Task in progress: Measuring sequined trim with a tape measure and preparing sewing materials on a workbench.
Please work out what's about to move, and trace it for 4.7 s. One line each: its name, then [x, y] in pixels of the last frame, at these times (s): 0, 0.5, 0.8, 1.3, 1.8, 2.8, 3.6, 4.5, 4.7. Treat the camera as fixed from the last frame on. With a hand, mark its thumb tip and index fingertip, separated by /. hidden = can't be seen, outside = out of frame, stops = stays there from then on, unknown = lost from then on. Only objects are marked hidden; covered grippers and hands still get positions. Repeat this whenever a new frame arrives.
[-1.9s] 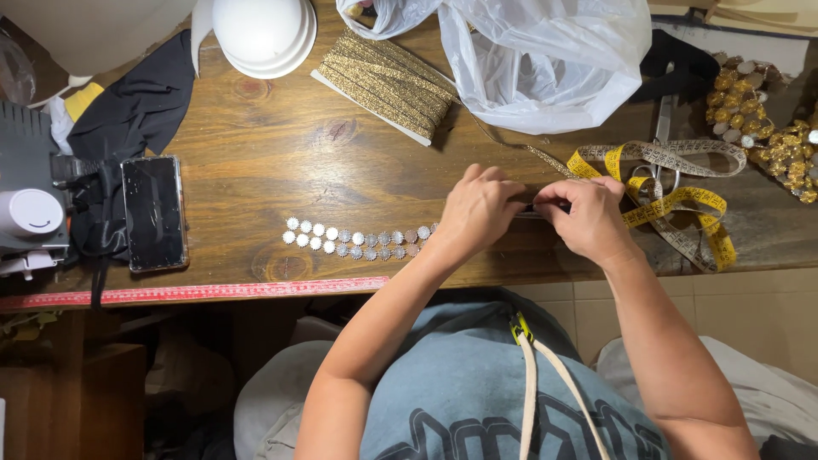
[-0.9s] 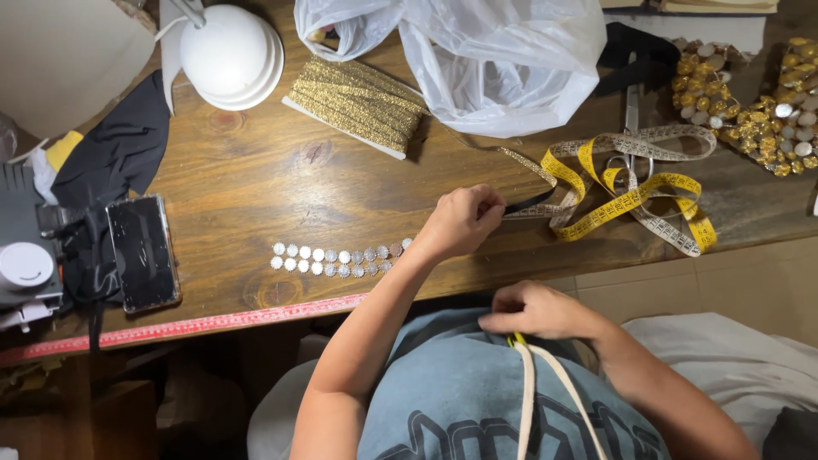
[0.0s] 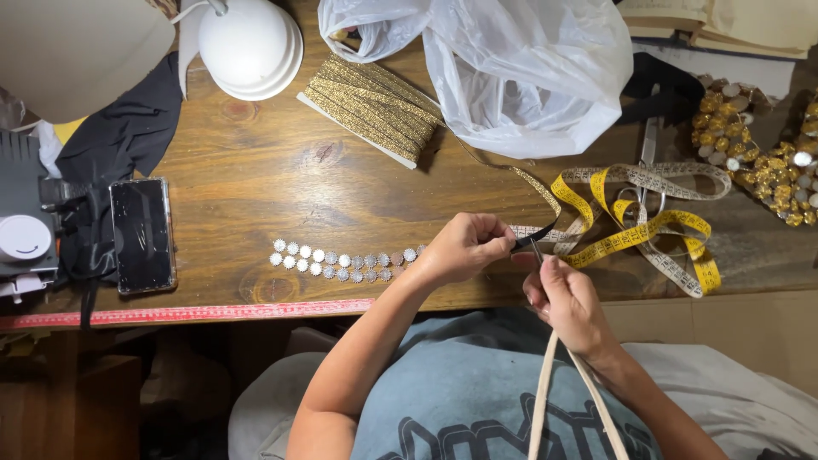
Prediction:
yellow-green thread snips: [541, 262] [545, 264] [547, 267] [550, 269] [552, 272] [554, 273] [552, 269] [578, 227] [566, 219]
left hand: [509, 247]/[514, 246] [516, 248]/[521, 249] [517, 250]/[520, 249] [519, 250]/[522, 249] [527, 258]/[537, 227] [547, 256]/[549, 250] [539, 252]/[539, 246] [536, 220]/[530, 204] [535, 215]/[529, 197]
right hand: [545, 257]/[521, 293] [545, 237]/[519, 280] [542, 243]/[519, 272] [547, 247]/[524, 278] [548, 249]/[531, 283] [556, 247]/[534, 288] [553, 240]/[538, 290] [533, 224]/[536, 221] [539, 220]/[539, 220]

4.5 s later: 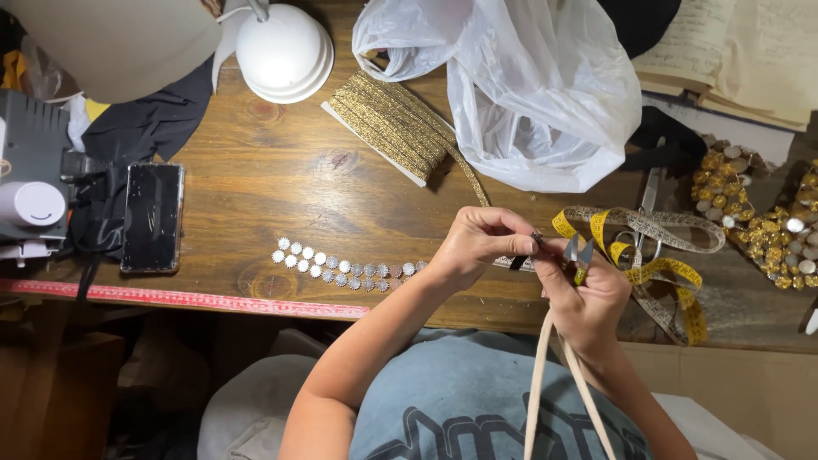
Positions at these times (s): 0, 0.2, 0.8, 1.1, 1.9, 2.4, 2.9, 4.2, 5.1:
short black-backed trim piece: hidden hidden [540, 212] [534, 198] [511, 199] [531, 204] [537, 207] hidden [454, 273]
yellow-green thread snips: [578, 261] [565, 253] [578, 217] [571, 205] [563, 216] [536, 267] [538, 259] [540, 290] [503, 358]
left hand: [538, 249]/[533, 234] [538, 245]/[534, 226] [522, 236]/[521, 197] [524, 244]/[529, 223] [499, 248]/[518, 226] [508, 253]/[535, 232] [507, 254]/[541, 235] [524, 140]/[535, 103] [457, 303]/[450, 294]
right hand: [535, 252]/[538, 250] [541, 249]/[541, 249] [547, 216]/[546, 220] [541, 199]/[541, 202] [562, 211]/[542, 212] [551, 261]/[574, 307] [548, 253]/[561, 294] [538, 309]/[543, 307] [455, 284]/[457, 286]

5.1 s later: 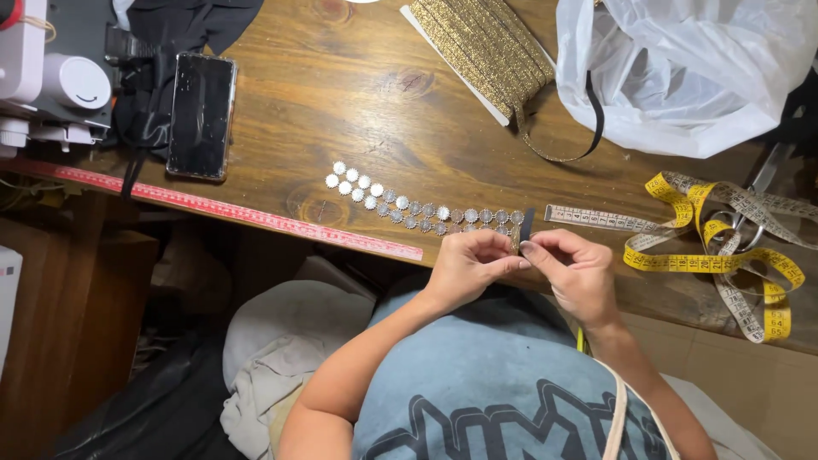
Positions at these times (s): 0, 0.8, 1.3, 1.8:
left hand: [521, 262]/[514, 252] [500, 248]/[502, 231] [507, 239]/[507, 230] [506, 238]/[505, 234]
right hand: [527, 243]/[529, 245] [537, 226]/[535, 223] [533, 224]/[533, 224] [527, 225]/[529, 226]

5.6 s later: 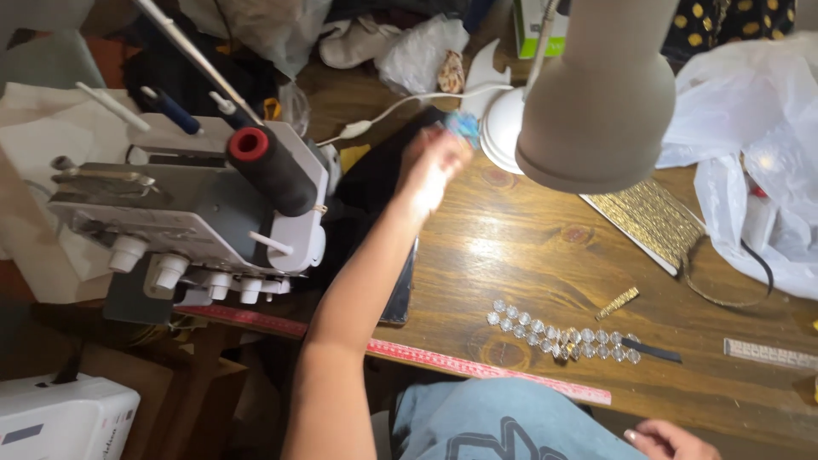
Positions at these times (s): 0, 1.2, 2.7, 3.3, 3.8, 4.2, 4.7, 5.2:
small multicolored pincushion: [461, 128] [560, 277] stops
left hand: [458, 131]/[449, 139] [561, 293]/[549, 283] [546, 277]/[545, 266] [540, 268]/[548, 257] [546, 273]/[554, 262] [558, 295]/[556, 270] [552, 290]/[550, 269] [551, 287]/[551, 267]
right hand: [627, 435]/[632, 437] [573, 297]/[578, 284] [568, 298]/[578, 276] [571, 287]/[576, 277] [575, 288]/[578, 282] [578, 289]/[580, 285] [575, 289]/[581, 280] [572, 296]/[581, 276]

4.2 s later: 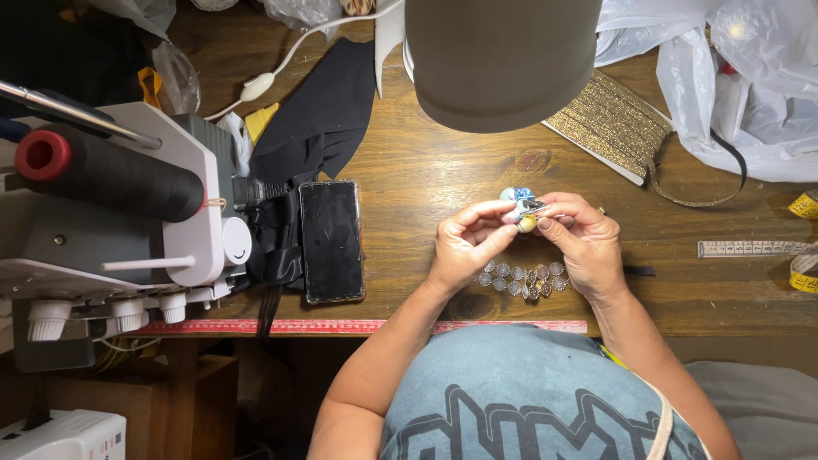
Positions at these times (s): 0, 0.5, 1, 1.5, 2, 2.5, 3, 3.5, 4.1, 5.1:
left hand: [519, 229]/[513, 202] [513, 225]/[508, 201] [511, 222]/[509, 199] [515, 223]/[508, 202] [522, 230]/[515, 206] [512, 228]/[501, 197] [501, 223]/[491, 194] [521, 231]/[508, 193] [513, 226]/[486, 180] [510, 230]/[507, 203]
right hand: [540, 218]/[541, 213] [537, 218]/[542, 206] [533, 227]/[541, 203] [543, 222]/[556, 204] [530, 224]/[539, 214] [525, 226]/[535, 215] [523, 205]/[530, 186] [536, 204]/[532, 208] [539, 212]/[542, 189] [534, 209]/[528, 203]

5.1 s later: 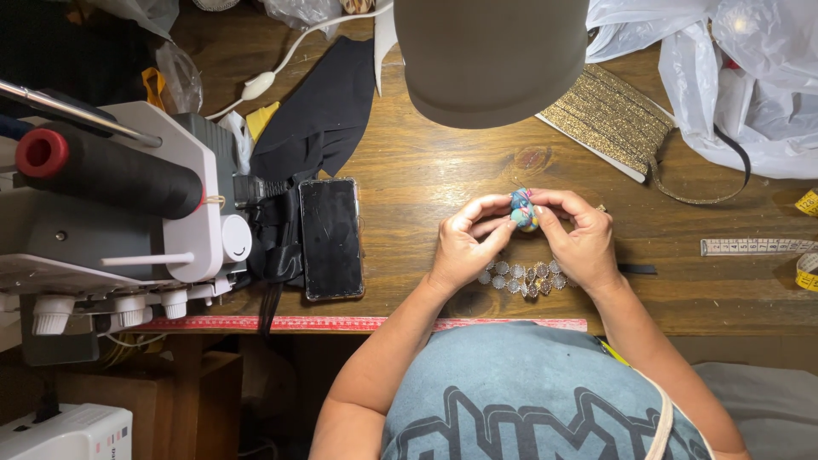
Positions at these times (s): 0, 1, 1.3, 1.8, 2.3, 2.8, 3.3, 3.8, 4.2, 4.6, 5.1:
card of gold glitter trim: [608, 121] [608, 121] [608, 121] [608, 121] [608, 121] [608, 121] [608, 121] [608, 121] [608, 121] [608, 121] [584, 150]
small multicolored pincushion: [524, 211] [524, 204] [517, 204] [519, 188] [525, 192] [514, 170] [473, 173] stops
black smartphone: [331, 239] [331, 239] [331, 239] [331, 228] [327, 209] [375, 218] [371, 227] [372, 229] [370, 232] [371, 226] [373, 225]
white plastic bag: [739, 83] [739, 83] [739, 83] [739, 83] [739, 83] [739, 83] [762, 29] [787, 34] [797, 27] stops
cream pincushion with fabric flowers: hidden hidden hidden hidden hidden outside outside outside outside [578, 25] [508, 73]
left hand: [512, 227]/[510, 200] [515, 221]/[501, 189] [509, 208]/[508, 199] [384, 260]/[296, 240] [319, 254]/[293, 245] [400, 258]/[345, 241] [394, 262]/[346, 251] [397, 262]/[345, 253] [398, 260]/[340, 249] [399, 256]/[343, 247] [400, 254]/[346, 243]
right hand: [537, 206]/[531, 200] [541, 201]/[537, 200] [518, 219]/[528, 191] [528, 193]/[540, 171] [533, 196]/[540, 175] [514, 181]/[523, 155] [748, 9]/outside outside [530, 43]/outside [567, 69]/[606, 8] [491, 119]/[519, 50]

